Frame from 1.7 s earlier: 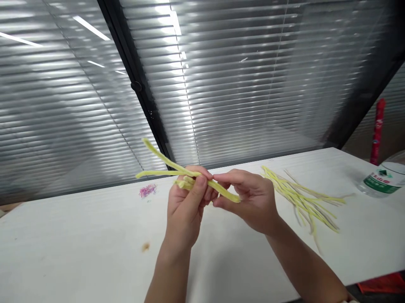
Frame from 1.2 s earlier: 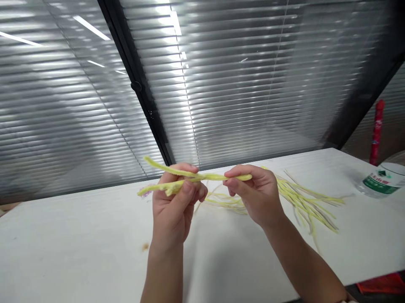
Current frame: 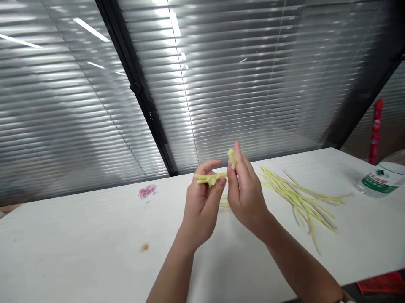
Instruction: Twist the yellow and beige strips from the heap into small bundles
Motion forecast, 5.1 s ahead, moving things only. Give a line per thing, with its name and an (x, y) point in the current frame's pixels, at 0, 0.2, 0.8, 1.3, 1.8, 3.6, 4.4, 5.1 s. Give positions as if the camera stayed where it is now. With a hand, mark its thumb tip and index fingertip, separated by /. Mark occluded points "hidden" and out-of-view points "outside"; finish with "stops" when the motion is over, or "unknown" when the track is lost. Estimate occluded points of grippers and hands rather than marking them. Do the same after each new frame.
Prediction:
folded yellow strip bundle: (212, 178) (208, 172) (199, 171) (198, 170) (199, 171) (28, 237) stops
yellow strip: hidden hidden hidden hidden hidden (221, 188) (215, 197) (231, 185)
left hand: (221, 179)/(220, 165) (219, 178)/(217, 162) (203, 167)/(205, 171) (204, 166)/(205, 174) (206, 166)/(207, 174) (117, 214)/(107, 211) (212, 197)/(211, 197) (213, 196)/(212, 197)
right hand: (231, 171)/(233, 141) (225, 176)/(221, 146) (214, 179)/(213, 156) (218, 179)/(215, 183) (223, 180)/(218, 186) (224, 189)/(222, 191) (220, 198)/(218, 201) (236, 186)/(235, 183)

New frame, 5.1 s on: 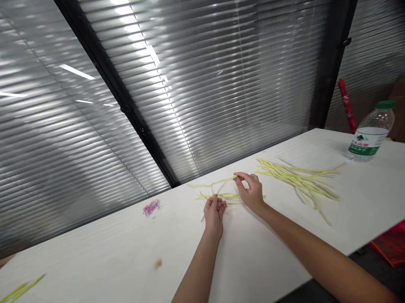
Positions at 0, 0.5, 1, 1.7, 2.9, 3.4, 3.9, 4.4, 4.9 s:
yellow strip: (231, 179) (227, 182) (228, 180) (220, 188) (213, 193) (213, 194) (216, 192) (222, 193) (224, 196)
left hand: (217, 195)/(217, 196) (225, 200)/(213, 196) (213, 196)/(215, 196) (210, 194)/(211, 192) (205, 193)/(204, 194) (205, 192)/(204, 193) (210, 192)/(209, 194) (223, 197)/(225, 195) (225, 200)/(230, 203)
right hand: (236, 179)/(234, 176) (227, 187)/(230, 175) (229, 184)/(231, 175) (227, 188)/(222, 183) (222, 195)/(220, 191) (222, 194)/(221, 195) (226, 189)/(223, 186) (227, 189)/(223, 185) (226, 191)/(223, 182)

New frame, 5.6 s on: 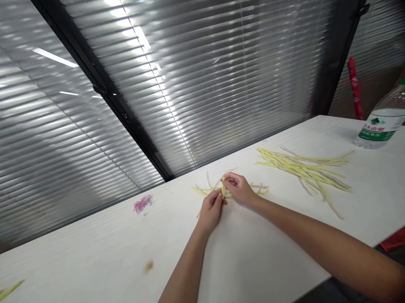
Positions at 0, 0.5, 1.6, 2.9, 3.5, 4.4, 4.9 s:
yellow strip: (223, 189) (223, 189) (233, 215) stops
yellow strip: hidden hidden (217, 183) (220, 179) (211, 184) (208, 190) (208, 191)
left hand: (223, 194)/(229, 196) (226, 196)/(228, 204) (211, 187)/(211, 185) (205, 185)/(208, 183) (217, 190)/(216, 186) (201, 185)/(200, 181) (199, 185)/(200, 184)
right hand: (222, 181)/(223, 183) (221, 184)/(220, 183) (222, 184)/(223, 186) (223, 178)/(223, 173) (221, 187)/(214, 185) (218, 196)/(212, 194) (218, 195)/(213, 193)

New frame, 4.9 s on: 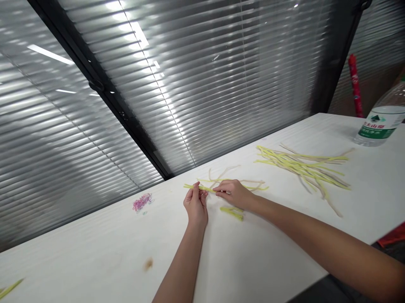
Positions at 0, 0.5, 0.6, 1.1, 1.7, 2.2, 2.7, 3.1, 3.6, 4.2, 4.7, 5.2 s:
yellow strip: (207, 189) (209, 193) (212, 195) (215, 198) (212, 187) (210, 186) (207, 187) (207, 186) (207, 186) (207, 186) (226, 212) (226, 212)
left hand: (197, 184)/(199, 183) (202, 184)/(205, 187) (206, 184)/(209, 189) (210, 186)/(213, 190) (213, 188)/(218, 187) (215, 189)/(220, 196) (208, 185)/(213, 187) (207, 184)/(213, 187) (210, 187)/(214, 185) (207, 185)/(212, 184) (224, 195)/(227, 195) (223, 192)/(224, 191)
right hand: (217, 194)/(212, 192) (219, 199)/(208, 198) (220, 201)/(209, 200) (217, 207)/(211, 197) (215, 197)/(218, 197) (215, 195)/(221, 199) (214, 192)/(213, 194) (215, 190)/(212, 186) (215, 193)/(215, 194) (214, 191)/(215, 189) (225, 175)/(223, 180) (234, 166)/(231, 168)

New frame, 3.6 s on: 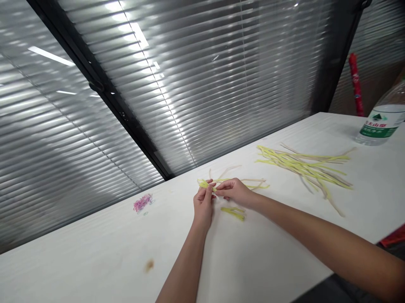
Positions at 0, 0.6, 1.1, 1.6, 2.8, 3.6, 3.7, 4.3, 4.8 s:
yellow strip: (208, 186) (208, 186) (227, 212) stops
bunch of yellow strips: hidden hidden hidden (293, 164) hidden (276, 131) (271, 131) (231, 180) (221, 182)
left hand: (211, 187)/(215, 185) (208, 186)/(213, 184) (225, 195)/(228, 195) (224, 192)/(225, 191) (223, 192)/(225, 192) (224, 192)/(225, 192) (224, 192)/(224, 191) (220, 191)/(219, 185) (217, 186)/(213, 182)
right hand: (216, 193)/(216, 194) (215, 191)/(216, 189) (226, 175)/(224, 180) (234, 166)/(232, 168) unknown

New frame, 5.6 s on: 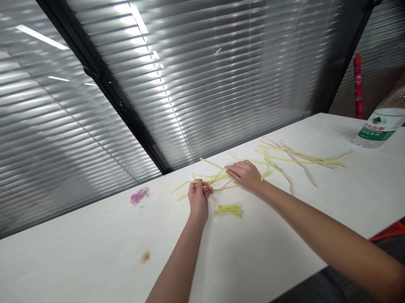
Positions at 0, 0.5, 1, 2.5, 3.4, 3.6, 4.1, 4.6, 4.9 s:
yellow strip: (230, 211) (230, 211) (226, 199) (194, 211) (194, 208) (194, 207) (187, 204) (169, 198) (169, 218)
yellow strip: (225, 208) (225, 208) (223, 200) (194, 214) (192, 210) (192, 210) (187, 206) (168, 200) (168, 215)
long yellow strip: (225, 169) (261, 135) (318, 138) (274, 136) (266, 139) (266, 139) (264, 138) (262, 137) (257, 139)
left hand: (202, 178)/(202, 182) (229, 199)/(225, 187) (224, 192)/(218, 177) (204, 197)/(202, 202) (202, 190)/(200, 207) (191, 187)/(197, 203) (173, 187)/(188, 198) (176, 188)/(175, 196) (193, 189)/(189, 186)
right hand: (228, 170)/(226, 170) (264, 139)/(259, 137) (311, 139)/(311, 134) (271, 140)/(268, 139) (264, 143)/(260, 143) (264, 144)/(260, 143) (262, 143)/(258, 143) (261, 143)/(256, 143) (258, 145)/(252, 147)

